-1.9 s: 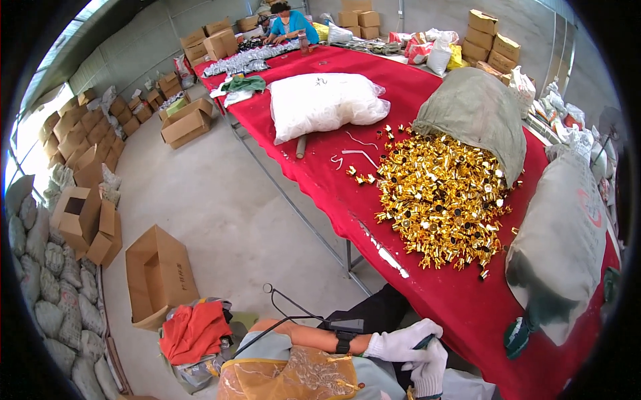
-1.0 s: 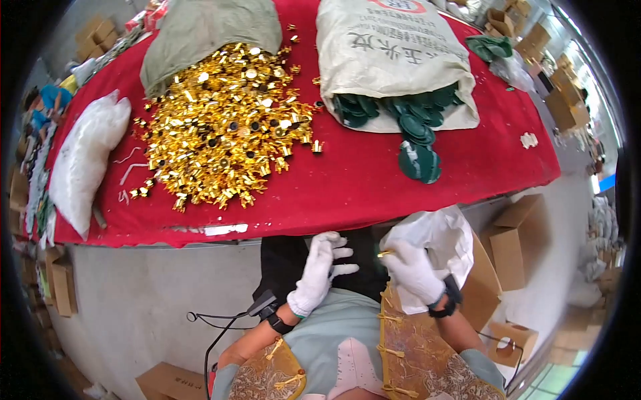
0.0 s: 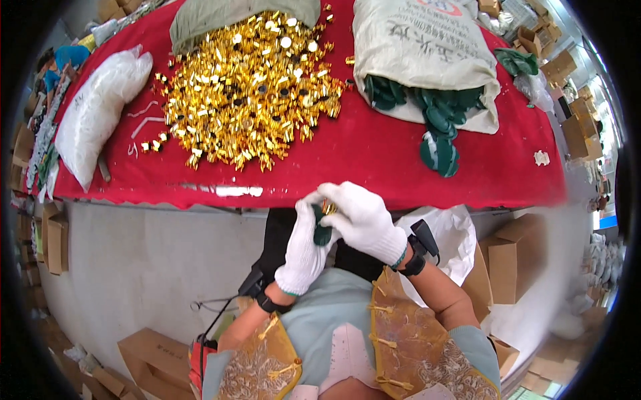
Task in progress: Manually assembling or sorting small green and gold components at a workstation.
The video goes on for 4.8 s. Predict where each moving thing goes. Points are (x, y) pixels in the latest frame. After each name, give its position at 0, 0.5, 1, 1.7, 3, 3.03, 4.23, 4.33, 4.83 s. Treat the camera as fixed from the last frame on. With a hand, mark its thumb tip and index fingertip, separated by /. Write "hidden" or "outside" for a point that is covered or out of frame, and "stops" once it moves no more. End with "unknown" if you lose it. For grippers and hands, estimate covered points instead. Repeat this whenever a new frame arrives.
dark green plastic disc: (320, 226) (320, 233) hidden hidden (296, 260) (295, 259) hidden hidden hidden
small shiny gold cap: (330, 208) (333, 233) (320, 240) (301, 256) (301, 260) (300, 259) (295, 243) stops
left hand: (295, 203)/(324, 195) (296, 210)/(328, 206) (296, 216)/(320, 214) (282, 223)/(308, 227) (277, 236)/(305, 236) (277, 236)/(304, 235) (276, 221)/(297, 219) (282, 221)/(295, 217) (276, 221)/(296, 222)
right hand: (326, 220)/(321, 194) (337, 239)/(329, 224) (323, 240)/(311, 228) (308, 254)/(294, 242) (302, 270)/(296, 256) (302, 269)/(295, 255) (296, 248)/(288, 237) (295, 241)/(289, 239) (293, 253)/(292, 245)

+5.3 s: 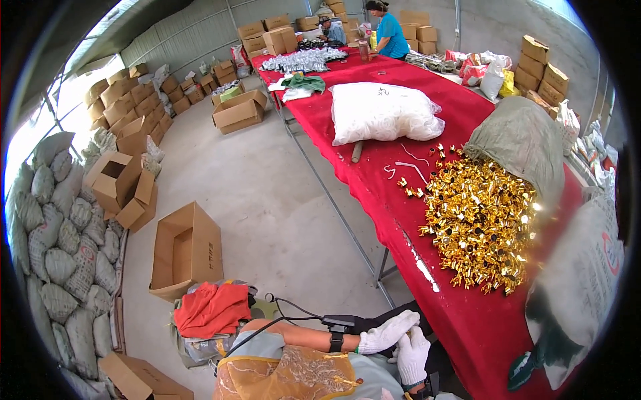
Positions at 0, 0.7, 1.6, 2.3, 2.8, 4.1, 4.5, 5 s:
left hand: (414, 317)/(414, 325) (413, 318)/(417, 326) (411, 311)/(420, 326) (418, 321)/(418, 328) (419, 331)/(420, 329) (410, 319)/(420, 320) (414, 328)/(416, 324) (418, 327)/(419, 329)

